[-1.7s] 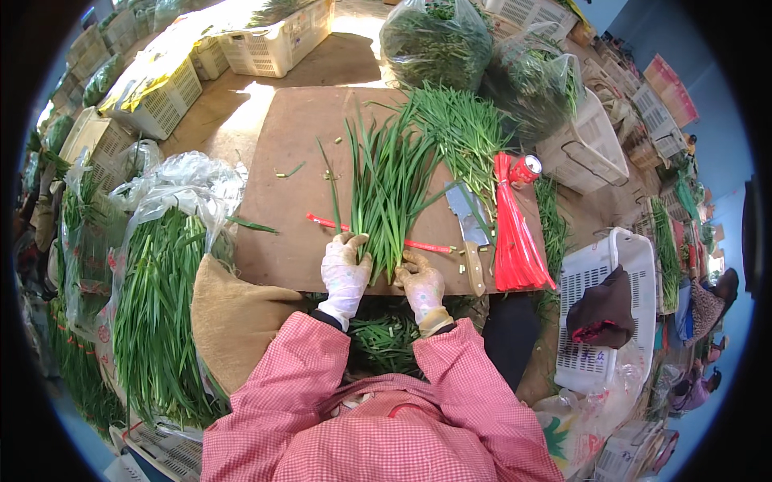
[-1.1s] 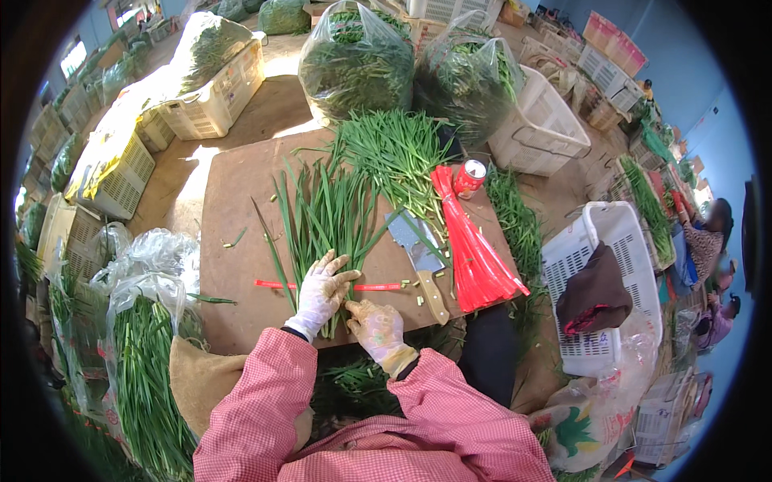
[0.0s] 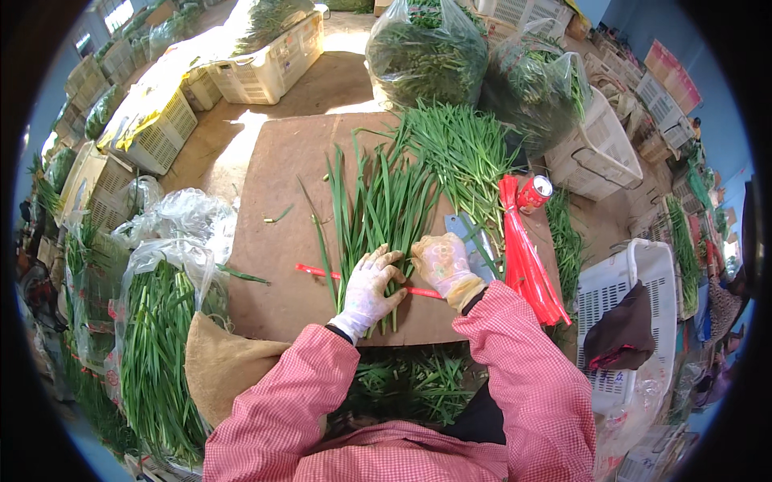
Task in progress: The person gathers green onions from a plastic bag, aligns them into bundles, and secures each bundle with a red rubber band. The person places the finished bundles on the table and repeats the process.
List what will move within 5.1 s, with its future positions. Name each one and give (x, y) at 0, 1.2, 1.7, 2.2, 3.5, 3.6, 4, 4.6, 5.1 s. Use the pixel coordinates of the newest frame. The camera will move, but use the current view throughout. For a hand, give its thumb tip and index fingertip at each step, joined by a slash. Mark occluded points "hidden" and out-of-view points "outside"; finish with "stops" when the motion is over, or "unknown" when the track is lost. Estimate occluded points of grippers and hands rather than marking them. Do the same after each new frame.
small bunch of trimmed green onions: (380, 229) (381, 248) (382, 229) (376, 226) stops
large bunch of green onions: hidden hidden hidden hidden (182, 359) (197, 354) (202, 328) (201, 328) (159, 379)
left hand: (403, 292)/(398, 279) (321, 305)/(315, 288) (339, 300)/(338, 283) (287, 286)/(278, 264) (156, 321)/(146, 296) (201, 320)/(183, 295) (241, 337)/(187, 305) (214, 332)/(186, 310) (160, 371)/(151, 354)
right hand: (415, 259)/(419, 257) (411, 334)/(413, 317) (373, 339)/(378, 315) (397, 391)/(388, 388) (424, 394)/(421, 386) (423, 396)/(421, 389) (419, 398)/(419, 390) (420, 392)/(415, 383) (231, 346)/(218, 327)

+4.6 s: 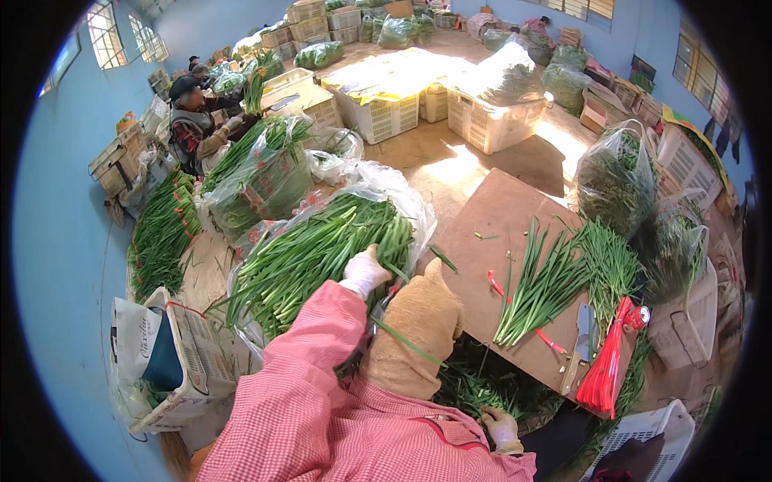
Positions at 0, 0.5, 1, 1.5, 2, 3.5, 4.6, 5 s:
large bunch of green onions: (380, 265) (334, 268) (341, 271) (364, 269) (367, 267) (353, 283) (336, 298) (353, 295)
left hand: (388, 274)/(373, 246) (344, 263)/(338, 248) (349, 273)/(339, 257) (357, 275)/(351, 250) (359, 277)/(354, 252) (353, 294)/(349, 276) (355, 328)/(353, 296) (372, 344)/(373, 298)
right hand: (484, 416)/(483, 410) (442, 284)/(438, 268) (422, 262)/(424, 261) (405, 267)/(416, 251) (407, 268)/(424, 259) (404, 270)/(406, 258) (344, 265)/(368, 229) (350, 273)/(384, 219)

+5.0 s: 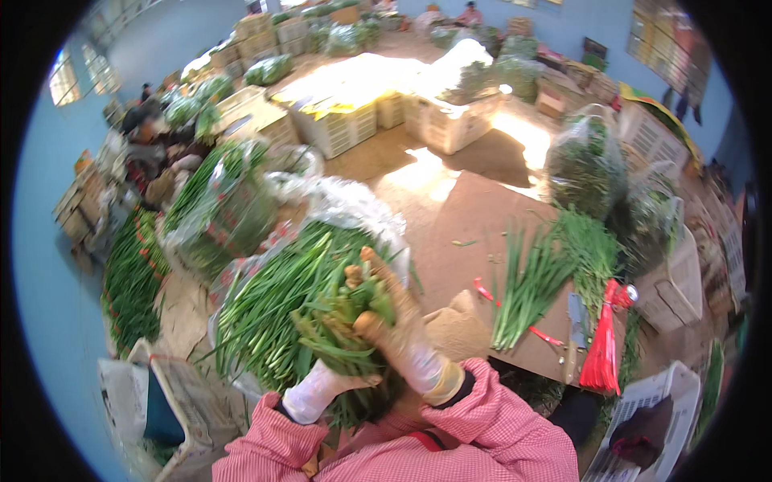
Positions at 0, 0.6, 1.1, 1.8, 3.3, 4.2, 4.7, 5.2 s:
large bunch of green onions: (350, 337) (474, 363) (663, 431) (615, 402) (553, 311) (625, 294) (625, 311) (617, 318)
left hand: (378, 381)/(367, 331) (461, 364)/(459, 324) (670, 427)/(695, 368) (624, 377)/(627, 361) (552, 345)/(553, 264) (609, 334)/(612, 296) (602, 308)/(605, 272) (541, 277)/(545, 261)
right hand: (349, 323)/(371, 255) (533, 387)/(539, 291) (675, 417)/(712, 359) (624, 401)/(670, 350) (629, 315)/(601, 287) (622, 302)/(634, 272) (639, 278)/(639, 266) (643, 282)/(639, 275)

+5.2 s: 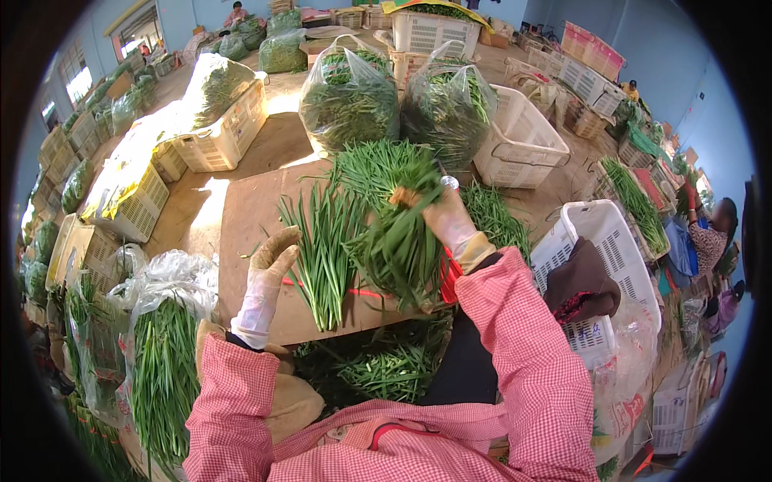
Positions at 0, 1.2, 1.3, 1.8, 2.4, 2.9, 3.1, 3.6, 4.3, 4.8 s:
large bunch of green onions: (404, 235) (407, 313) (393, 321) (375, 268) (311, 254) (261, 266) (249, 273) (228, 295) (233, 306) (235, 311)
left hand: (292, 250)/(292, 231) (381, 276)/(393, 246) (383, 276)/(392, 254) (339, 191)/(349, 187) (251, 146)/(269, 149) (219, 189)/(237, 194) (215, 191)/(232, 199) (171, 218)/(182, 221) (172, 240)/(187, 241) (183, 266)/(208, 273)
right hand: (409, 180)/(404, 173) (358, 259)/(365, 226) (361, 257)/(372, 228) (477, 363)/(503, 311) (358, 360)/(367, 353) (394, 361)/(395, 314) (347, 337)/(336, 305) (376, 392)/(365, 352) (425, 320)/(413, 323) (336, 341)/(333, 316)

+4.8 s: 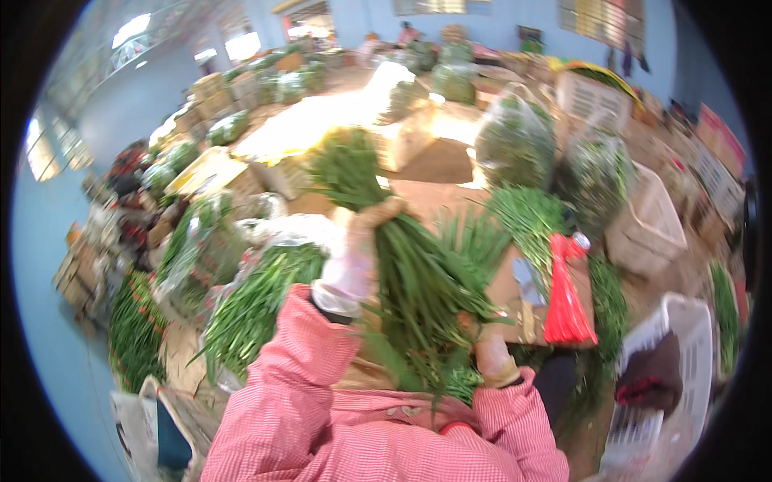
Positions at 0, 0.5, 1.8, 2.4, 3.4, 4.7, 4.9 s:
large bunch of green onions: (401, 259) (415, 264) (404, 278) (342, 308) stops
left hand: (393, 204)/(408, 217) (426, 231)/(429, 231) (376, 233)/(383, 220) (287, 258)/(294, 257) (285, 279)/(292, 276) (295, 268)/(300, 266) (297, 266)/(302, 264)
right hand: (458, 321)/(462, 304) (468, 321)/(469, 308) (484, 337)/(481, 285) (463, 367)/(453, 378) (464, 372)/(465, 361) (451, 322)/(442, 321) (464, 337)/(457, 314)

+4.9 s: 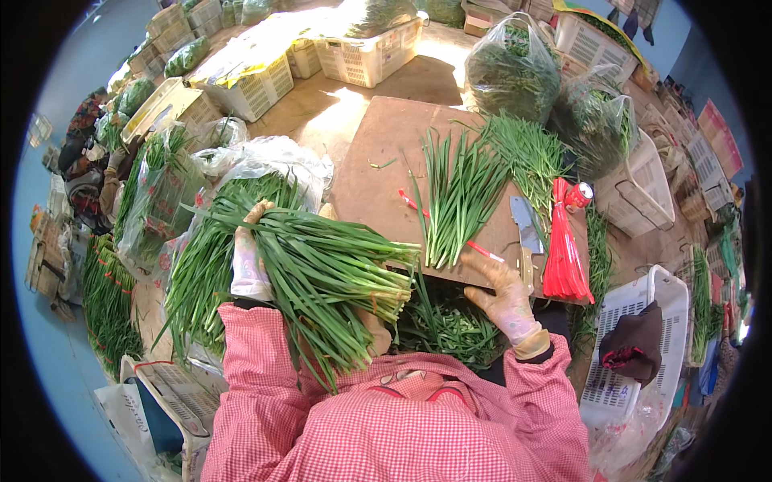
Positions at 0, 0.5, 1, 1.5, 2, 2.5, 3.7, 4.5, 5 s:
left hand: (258, 208)/(264, 205) (255, 208)/(264, 208) (265, 204)/(272, 203) (269, 203)/(277, 200) (257, 213)/(266, 209) (254, 226)/(263, 217) (252, 229)/(259, 221) stops
right hand: (468, 294)/(461, 266) (461, 306)/(455, 292) (405, 247)/(405, 240) (434, 248)/(424, 259) (477, 303)/(471, 298) (392, 305)/(391, 295) (462, 305)/(453, 316) (463, 279)/(461, 262) (479, 288)/(472, 286)

